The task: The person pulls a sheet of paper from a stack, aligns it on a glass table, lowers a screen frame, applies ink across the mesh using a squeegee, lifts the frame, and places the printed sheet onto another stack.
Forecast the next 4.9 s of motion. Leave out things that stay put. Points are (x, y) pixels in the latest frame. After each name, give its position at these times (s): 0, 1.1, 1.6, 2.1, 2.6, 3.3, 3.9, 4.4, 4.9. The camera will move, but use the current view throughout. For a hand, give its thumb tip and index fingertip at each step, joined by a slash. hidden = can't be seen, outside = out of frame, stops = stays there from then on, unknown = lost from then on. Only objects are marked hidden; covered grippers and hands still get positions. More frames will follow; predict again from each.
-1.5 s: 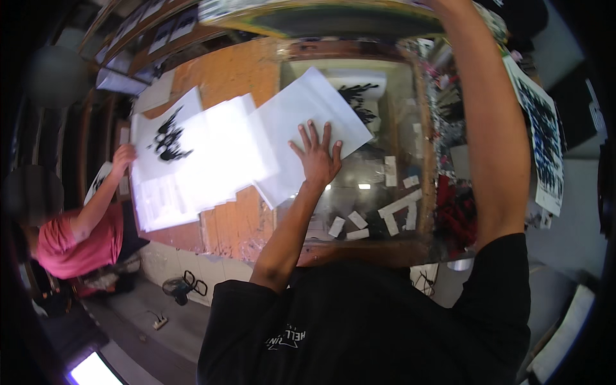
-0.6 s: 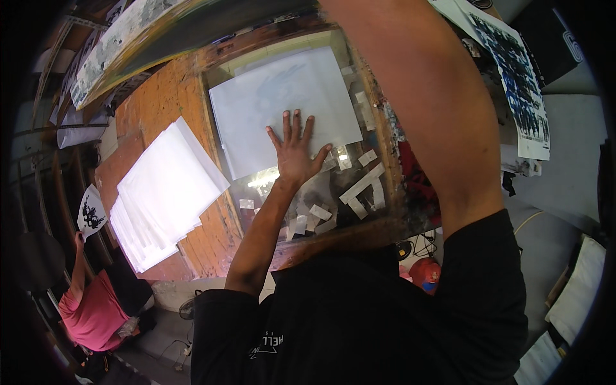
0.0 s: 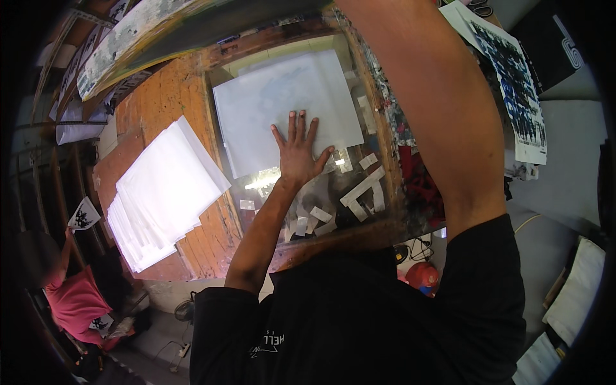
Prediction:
screen printing frame: (193, 27) (282, 105) (282, 107) (285, 106) (287, 104) (258, 89) (216, 4) (232, 9) (243, 102)
wooden squeegee: hidden (262, 58) (292, 166) (296, 160) (278, 65) (221, 83) outside outside (251, 100)
white paper sheet: hidden hidden hidden hidden hidden hidden (257, 115) (161, 158) (49, 284)
right hand: outside (276, 68)/(260, 57) (304, 174)/(285, 157) (303, 171)/(285, 155) (282, 77)/(267, 66) (270, 76)/(225, 49) unknown

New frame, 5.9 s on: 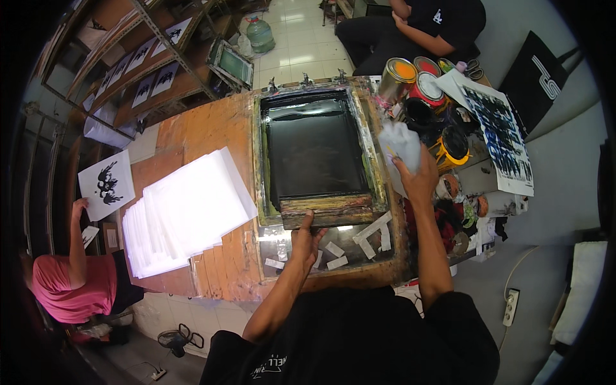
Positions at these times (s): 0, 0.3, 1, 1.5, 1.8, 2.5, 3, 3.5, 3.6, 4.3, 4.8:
wooden squeegee: (326, 211) (330, 211) (332, 213) (328, 211) (325, 211) (321, 153) (305, 103) (303, 108) (303, 100) stops
translucent plastic jug: (400, 152) (378, 122) (343, 109) (413, 139) (437, 173) stops
left hand: (310, 212)/(311, 211) (314, 212)/(316, 213) (315, 213)/(319, 216) (308, 213)/(312, 213) (306, 211)/(312, 212) (283, 221)/(304, 220) (297, 235)/(305, 228) (292, 236)/(304, 226) (291, 236)/(304, 225) (283, 235)/(308, 226) (282, 235)/(307, 225)
right hand: (398, 161)/(421, 145) (369, 124)/(382, 101) (334, 115)/(340, 93) (408, 156)/(431, 142) (430, 185)/(457, 182) (335, 163)/(322, 148) (313, 106)/(301, 97) (310, 115)/(297, 105) (308, 105)/(298, 97) (305, 109)/(296, 103) (309, 112)/(298, 101)

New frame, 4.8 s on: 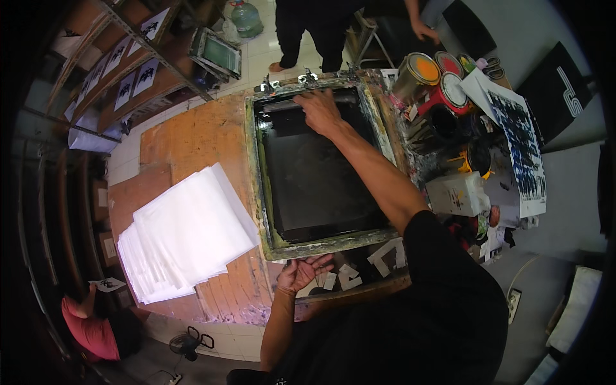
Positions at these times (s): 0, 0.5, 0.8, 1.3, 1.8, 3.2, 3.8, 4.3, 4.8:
screen printing frame: (322, 168) (319, 166) (319, 167) (319, 165) (321, 168) (317, 175) (272, 144) (296, 97) (300, 96)
wooden squeegee: (303, 102) (306, 102) (299, 103) (305, 117) (310, 98) (333, 231) (283, 110) hidden hidden
white paper sheet: (197, 219) (197, 219) (197, 219) (197, 219) (197, 219) (197, 219) (202, 226) (254, 199) (316, 167)
left hand: (291, 260)/(316, 244) (293, 259)/(318, 247) (296, 258)/(320, 245) (295, 258)/(321, 244) (295, 258)/(320, 246) (313, 254)/(318, 247) (255, 220)/(242, 221) (289, 199)/(272, 186) (367, 192)/(357, 170)
right hand: (311, 115)/(298, 102) (314, 111)/(300, 101) (303, 112)/(290, 100) (310, 125)/(296, 114) (311, 104)/(303, 96) (342, 239)/(329, 228) (283, 114)/(326, 84) (278, 20)/(332, 18) (252, 17)/(312, 16)

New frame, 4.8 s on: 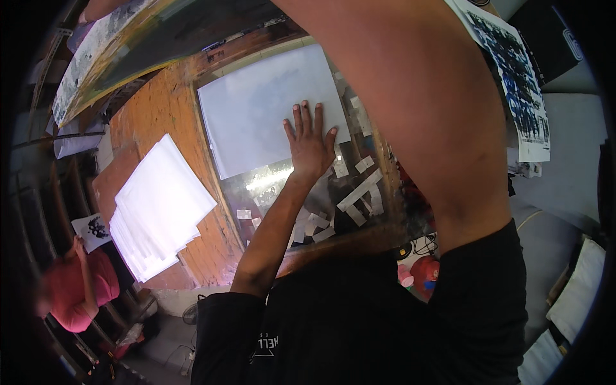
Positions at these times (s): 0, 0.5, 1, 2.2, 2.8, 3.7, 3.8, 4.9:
screen printing frame: (168, 43) (173, 51) (159, 52) (273, 114) (275, 108) (269, 114) (267, 113) hidden
wooden squeegee: hidden hidden hidden (293, 175) (296, 172) (273, 129) (280, 163) hidden
white paper sheet: (272, 111) (277, 117) (278, 117) hidden hidden hidden hidden (207, 121)
left hand: (332, 131)/(318, 108) (324, 148)/(303, 127) (325, 148)/(305, 125) (282, 197)/(285, 189) (284, 203)/(283, 187) (283, 211)/(279, 198) (277, 212)/(272, 201) (168, 164)/(172, 169)
right hand: (92, 11)/outside (98, 12)/outside (94, 11)/outside (306, 183)/(291, 171) (304, 186)/(287, 172) (279, 137)/(263, 125) (291, 162)/(271, 148) unknown

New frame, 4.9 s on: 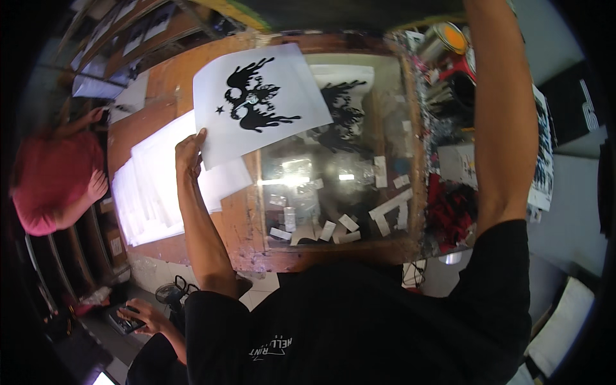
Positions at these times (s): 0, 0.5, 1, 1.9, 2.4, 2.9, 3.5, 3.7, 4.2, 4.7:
screen printing frame: hidden (347, 8) (350, 14) (330, 11) (317, 10) (365, 103) (334, 112) stops
wooden squeegee: hidden hidden hidden hidden hidden (347, 84) (329, 68) (336, 124) (337, 166) (334, 135)
white paper sheet: (260, 101) (188, 127) (188, 127) (188, 127) (188, 127) hidden hidden hidden hidden hidden
white paper sheet: (188, 173) (206, 182) (255, 160) (337, 113) (336, 120) (323, 159) hidden hidden hidden hidden
left hand: (206, 130)/(208, 138) (249, 172)/(235, 171) (290, 156)/(279, 147) (365, 149)/(353, 125) (366, 161)/(356, 135) (341, 183)/(322, 151) (318, 198)/(319, 198) (321, 197)/(322, 196) (315, 194)/(318, 189) (320, 204)/(318, 194)

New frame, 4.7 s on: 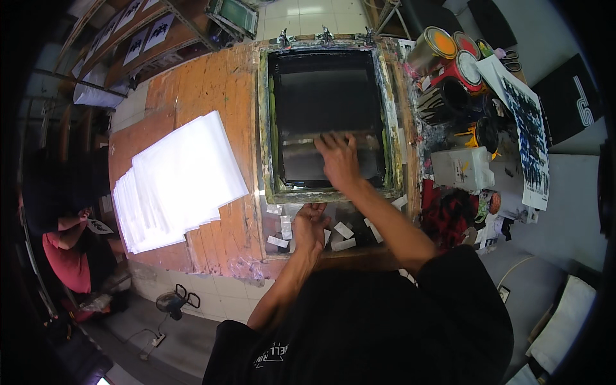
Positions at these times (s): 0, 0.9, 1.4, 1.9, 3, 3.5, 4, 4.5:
screen printing frame: (327, 122) (335, 121) (326, 80) (314, 34) (329, 26) (326, 36) (304, 35) (310, 38)
white paper sheet: hidden hidden (333, 127) (309, 125) (159, 149) stops
white paper sheet: (191, 167) (191, 167) (191, 167) (191, 167) (224, 167) (276, 157) (327, 120) (331, 126)
left hand: (316, 211)/(314, 201) (295, 197)/(299, 187) (289, 139)/(285, 143) (240, 134)/(252, 133) (283, 177)/(269, 169) (310, 154)/(293, 139) (379, 147)/(374, 123) (363, 165)/(353, 141)
right hand: (330, 156)/(318, 137) (356, 149)/(339, 121) unknown

